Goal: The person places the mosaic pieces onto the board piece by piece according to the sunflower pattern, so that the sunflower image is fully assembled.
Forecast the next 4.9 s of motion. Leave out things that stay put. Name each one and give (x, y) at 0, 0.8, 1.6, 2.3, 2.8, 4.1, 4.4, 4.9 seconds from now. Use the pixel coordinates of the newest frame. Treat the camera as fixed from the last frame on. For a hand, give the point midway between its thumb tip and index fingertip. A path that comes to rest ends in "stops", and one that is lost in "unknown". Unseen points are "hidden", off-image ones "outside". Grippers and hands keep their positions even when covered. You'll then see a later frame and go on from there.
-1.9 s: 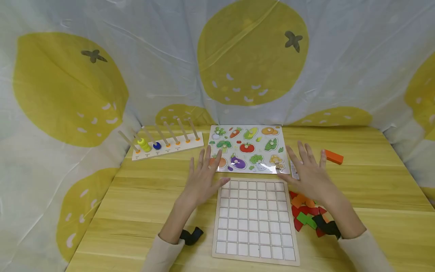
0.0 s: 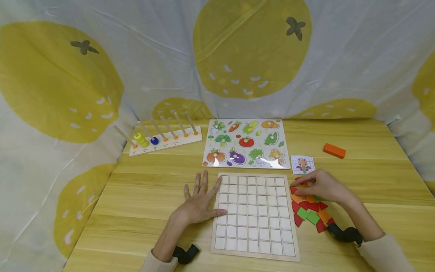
red triangle tile: (294, 190) (292, 188) (296, 186) (296, 188) (295, 188) (263, 189) stops
right hand: (290, 191) (289, 191) (293, 189) (294, 187) (292, 190) (260, 191) stops

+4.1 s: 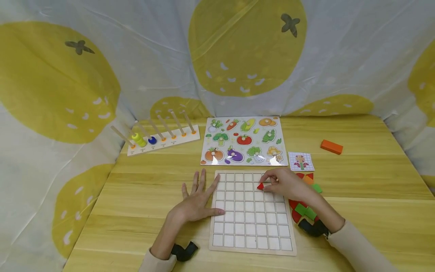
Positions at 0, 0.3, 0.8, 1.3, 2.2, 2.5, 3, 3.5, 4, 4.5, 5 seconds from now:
orange square tile: (297, 194) (297, 194) (297, 194) (297, 194) (297, 194) (297, 194) (297, 194) (296, 192) (295, 188) (286, 181) (253, 186)
right hand: (258, 188) (255, 187) (254, 187) (254, 187) (259, 184) (280, 180) (294, 195) (293, 193) (294, 191) (286, 185) (252, 188)

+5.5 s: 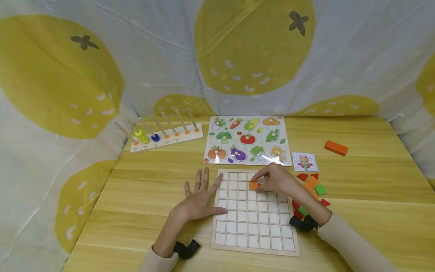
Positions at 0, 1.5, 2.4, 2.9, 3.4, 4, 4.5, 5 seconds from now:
red triangle tile: (315, 176) (315, 176) (315, 176) (316, 177) (318, 179) (319, 179) (320, 175) (275, 178)
right hand: (250, 187) (279, 183) (314, 179) (313, 179) (314, 181) (317, 182) (317, 179) (273, 181)

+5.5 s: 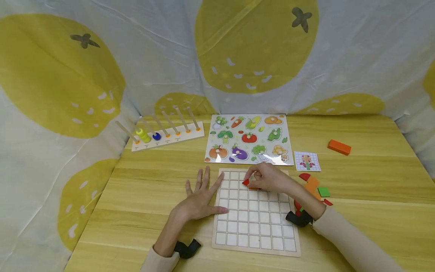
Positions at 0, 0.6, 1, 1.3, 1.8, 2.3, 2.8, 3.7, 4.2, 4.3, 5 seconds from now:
orange square tile: (310, 187) (310, 187) (310, 187) (310, 187) (310, 187) (310, 187) (310, 187) (310, 187) (306, 190) (304, 190) (302, 192)
right hand: (242, 184) (239, 187) (240, 188) (240, 187) (240, 188) (262, 180) (305, 179) (312, 182) (309, 185) (309, 185) (305, 186)

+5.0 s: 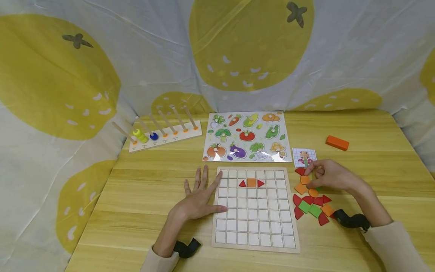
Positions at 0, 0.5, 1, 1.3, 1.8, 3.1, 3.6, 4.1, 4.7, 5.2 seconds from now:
orange square tile: (304, 180) (304, 180) (305, 181) (300, 176) (263, 191) stops
right hand: (303, 183) (303, 183) (303, 184) (297, 181) (262, 194) (262, 193) (299, 179) (303, 175) (311, 183) (323, 201)

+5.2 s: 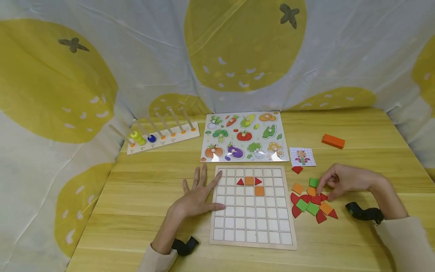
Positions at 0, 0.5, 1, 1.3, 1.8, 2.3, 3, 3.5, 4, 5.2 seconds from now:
red triangle tile: (324, 197) (315, 188) (313, 184) (288, 187) (262, 198) stops
green square tile: (314, 182) (309, 175) (308, 175) (308, 175) (308, 175) (308, 175) (308, 175) (308, 175) (308, 175) hidden
right hand: (320, 198) (313, 190) (311, 187) (286, 192) (259, 202) (257, 202) (254, 201) (275, 184) (296, 185) (291, 187)

